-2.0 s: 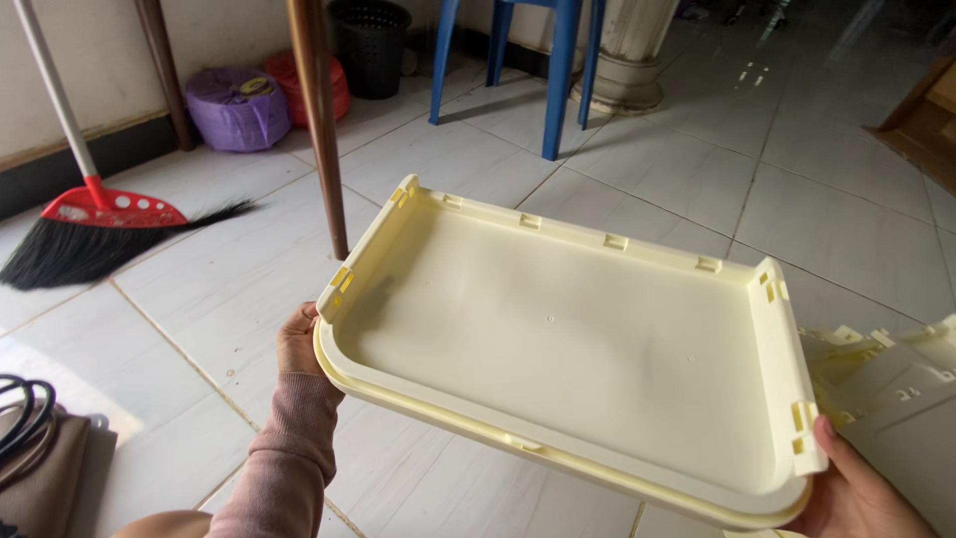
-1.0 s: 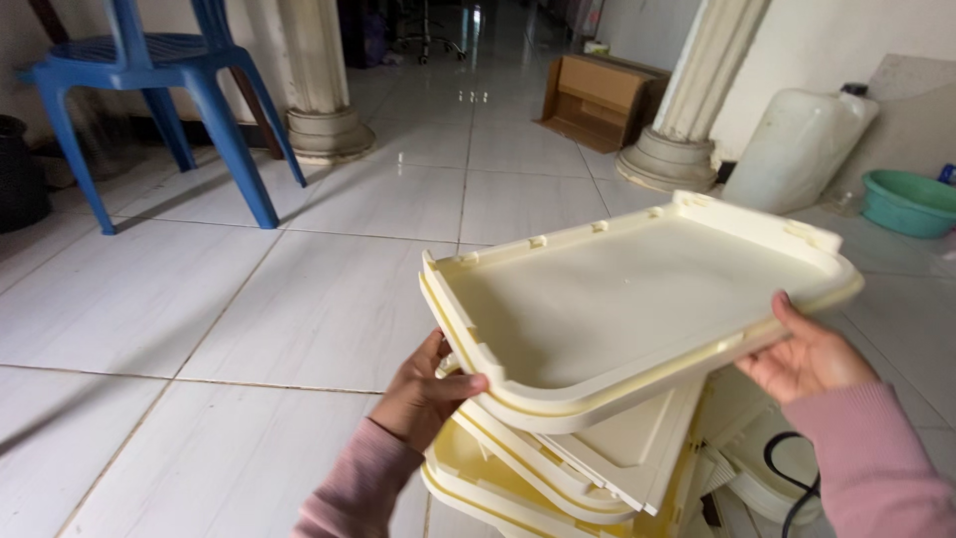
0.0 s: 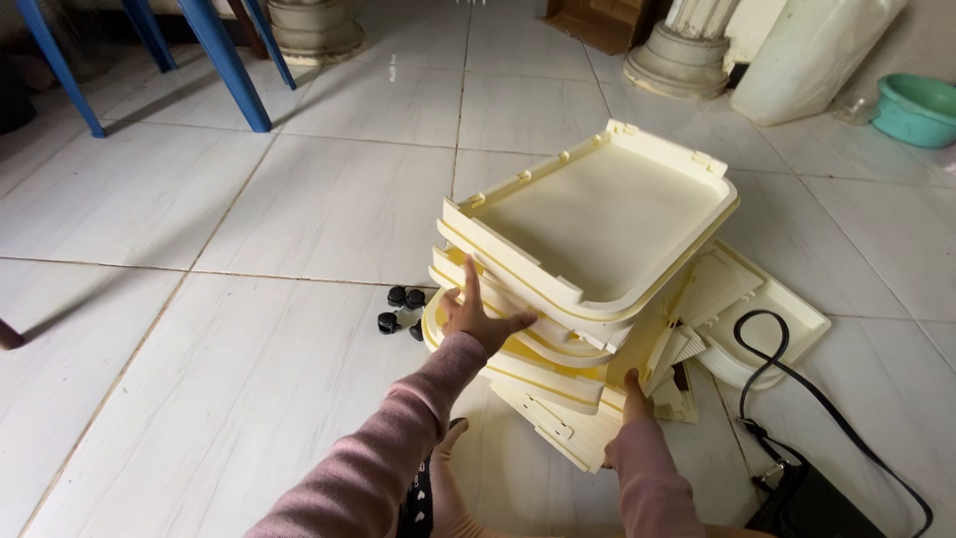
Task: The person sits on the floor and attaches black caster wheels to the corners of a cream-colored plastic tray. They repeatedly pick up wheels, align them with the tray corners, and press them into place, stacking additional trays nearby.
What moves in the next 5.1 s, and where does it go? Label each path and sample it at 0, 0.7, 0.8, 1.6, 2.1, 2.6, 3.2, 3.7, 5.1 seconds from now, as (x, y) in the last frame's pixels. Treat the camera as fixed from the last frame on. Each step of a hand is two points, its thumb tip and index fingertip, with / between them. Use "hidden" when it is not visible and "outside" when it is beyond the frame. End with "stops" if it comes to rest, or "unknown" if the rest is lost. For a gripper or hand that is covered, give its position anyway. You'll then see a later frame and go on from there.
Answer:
cream plastic tray: (595, 224) (591, 199) (589, 193) (605, 147) (570, 150) stops
stack of cream plastic trays and panels: (568, 359) (576, 311) (575, 300) (587, 242) (554, 248) stops
left hand: (537, 326)/(467, 257) (499, 302)/(464, 249) (501, 284)/(461, 240) (504, 231)/(458, 198) (495, 237)/(459, 213) (361, 254)/(343, 227) outside/(46, 250) (224, 288)/(224, 264) (386, 348)/(394, 300)
right hand: (632, 371)/(626, 395) (579, 338)/(593, 379) (574, 328)/(601, 363) (555, 278)/(584, 313) (552, 248)/(557, 250) (505, 271)/(519, 257) (420, 246)/(425, 198) (380, 304)/(368, 263) (399, 345)/(412, 302)

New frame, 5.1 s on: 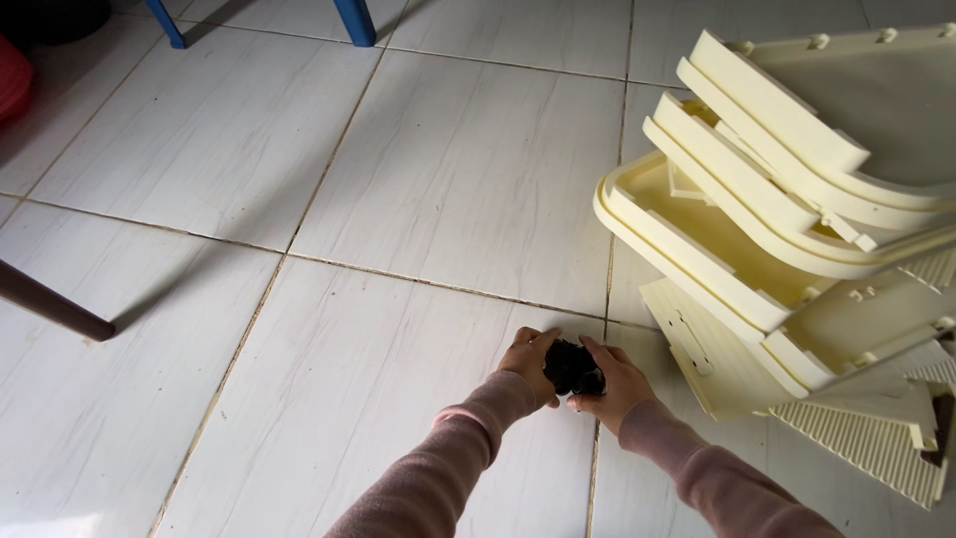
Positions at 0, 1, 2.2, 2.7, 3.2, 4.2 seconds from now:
cream plastic tray: (851, 112) (851, 112) (915, 93) (907, 98) (925, 131) (669, 75)
bunch of black caster wheels: (572, 368) (727, 448) (669, 407) stops
left hand: (556, 408)/(560, 329) (728, 492)/(720, 433) (844, 66)/(747, 125) (823, 136)/(730, 134) (784, 176)/(695, 132) (289, 325)/(262, 249)
right hand: (571, 403)/(587, 336) (738, 506)/(773, 440) (934, 155)/(931, 167) (918, 182)/(921, 209) (927, 212)/(926, 230) (737, 306)/(719, 290)

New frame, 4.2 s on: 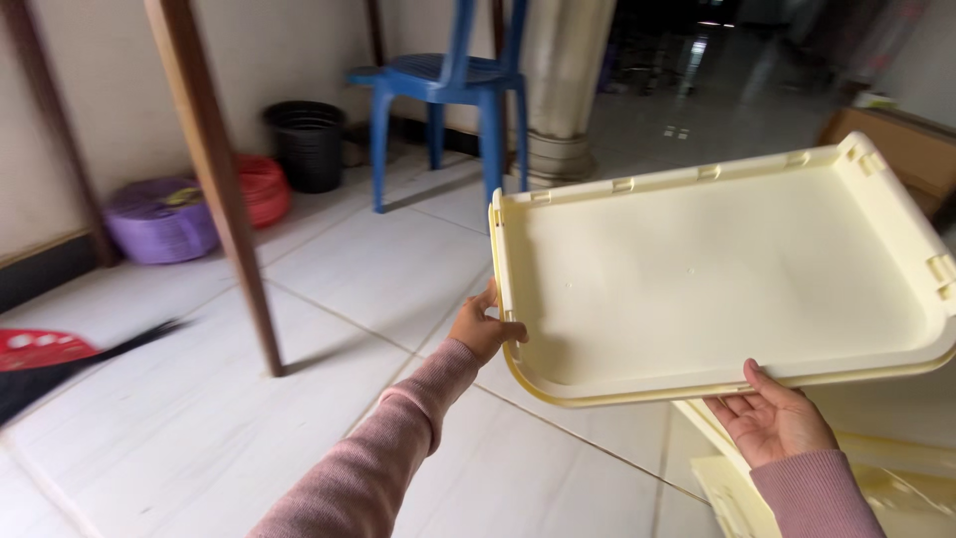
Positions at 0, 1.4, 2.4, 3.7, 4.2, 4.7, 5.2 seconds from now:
cream plastic tray: (717, 276) (444, 347) (428, 395) (461, 416) (449, 406) stops
left hand: (525, 336)/(511, 305) (327, 327)/(384, 330) (278, 415)/(298, 383) (341, 452)/(318, 426) (447, 427)/(420, 379) (619, 499)/(626, 475) outside/(671, 522)
right hand: (752, 364)/(746, 366) (487, 446)/(481, 419) (428, 507)/(423, 450) (524, 479)/(470, 461) (562, 478)/(536, 442) outside/(697, 507) outside/(704, 537)

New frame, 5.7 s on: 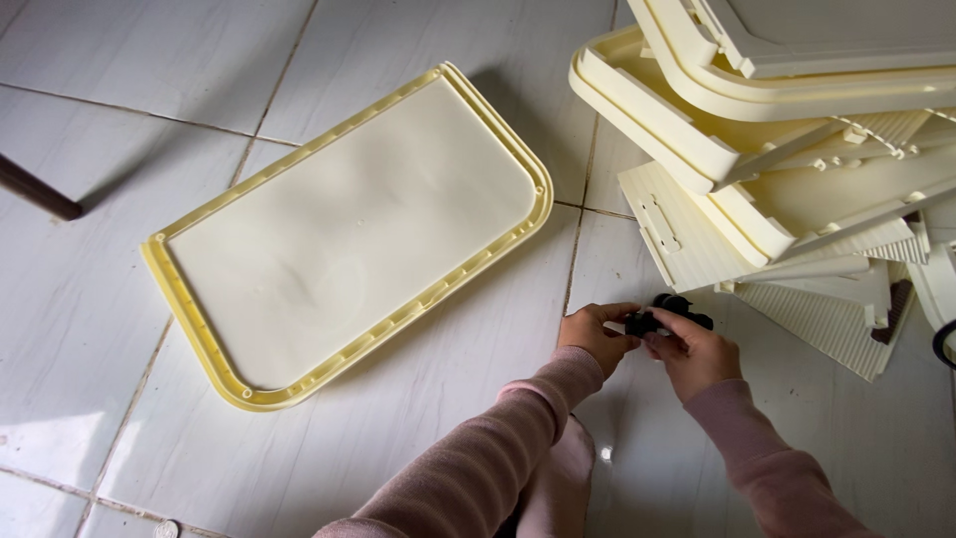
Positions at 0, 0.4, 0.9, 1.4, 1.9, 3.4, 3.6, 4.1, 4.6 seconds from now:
cream plastic tray: (351, 239) (351, 239) (351, 239) (351, 239) (351, 239) (327, 250) (322, 251) stops
black caster wheel: (639, 323) (588, 285) (370, 278) (177, 309) (142, 308) (215, 405) (215, 405) (219, 390) (209, 394)
left hand: (635, 343)/(638, 308) (584, 300)/(575, 273) (343, 284)/(357, 270) (121, 348)/(184, 319) (220, 390)/(205, 379) (224, 396)/(233, 392) (222, 399)/(230, 394) stops
right hand: (650, 338)/(651, 309) (601, 293)/(601, 273) (379, 304)/(374, 254) (179, 346)/(178, 279) (122, 304)/(157, 294) (214, 427)/(205, 388) (215, 426)/(203, 383) (213, 409)/(211, 365) (204, 412)/(200, 374)

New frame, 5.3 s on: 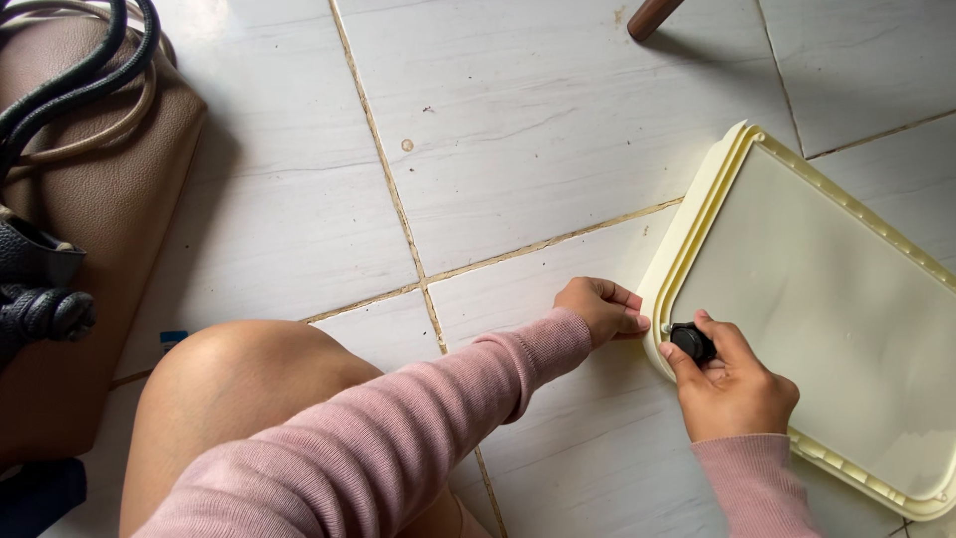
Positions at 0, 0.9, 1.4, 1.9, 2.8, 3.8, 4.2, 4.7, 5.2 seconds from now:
cream plastic tray: (819, 326) (820, 320) (813, 310) (833, 313) (857, 292) (872, 251) (841, 233) (826, 227) (831, 238)
black caster wheel: (690, 344) (683, 337) (698, 330) (704, 321) (707, 323) (817, 324) (779, 321) (736, 303) (745, 302)
left hand: (643, 323)/(638, 314) (697, 340)/(634, 308) (665, 331)/(644, 302) (654, 313)/(647, 301) (663, 306)/(656, 296) (716, 226)/(698, 262) (696, 167)/(720, 240) (677, 161)/(682, 246) (697, 147)/(699, 227)
right hand: (670, 356)/(697, 324) (707, 320)/(678, 317) (701, 327)/(690, 316) (689, 331)/(677, 312) (687, 323)/(679, 304) (841, 306)/(787, 304) (795, 252)/(764, 297) (743, 266)/(728, 296) (741, 266)/(725, 293)

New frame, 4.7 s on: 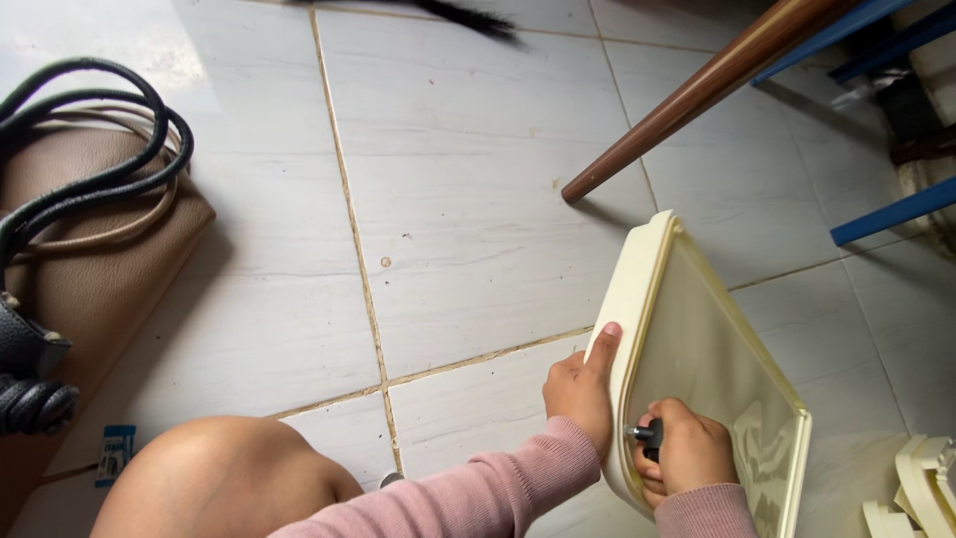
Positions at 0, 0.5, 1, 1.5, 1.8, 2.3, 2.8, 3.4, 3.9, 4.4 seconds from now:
cream plastic tray: (710, 381) (714, 390) (712, 374) (717, 370) (703, 368) (695, 374) (702, 334) (703, 357) (677, 362) (695, 357)
black caster wheel: (653, 438) (658, 436) (694, 456) (699, 467) (714, 460) (710, 504) (691, 510) (710, 509) (708, 486) (646, 470)
left hand: (612, 326)/(614, 388) (627, 322)/(627, 375) (665, 315)/(661, 374) (665, 320)/(657, 376) (667, 321)/(668, 373) (692, 336)/(678, 386) (649, 307)/(659, 381) (642, 321)/(657, 397) (619, 310)/(639, 384) (604, 309)/(614, 387)
right hand: (656, 408)/(646, 431) (655, 406)/(644, 428) (692, 406)/(674, 438) (706, 424)/(684, 451) (709, 460)/(727, 425) (700, 488)/(706, 470) (704, 469)/(689, 471) (693, 504)/(722, 465) (695, 477)/(718, 473) (671, 451)/(669, 470)

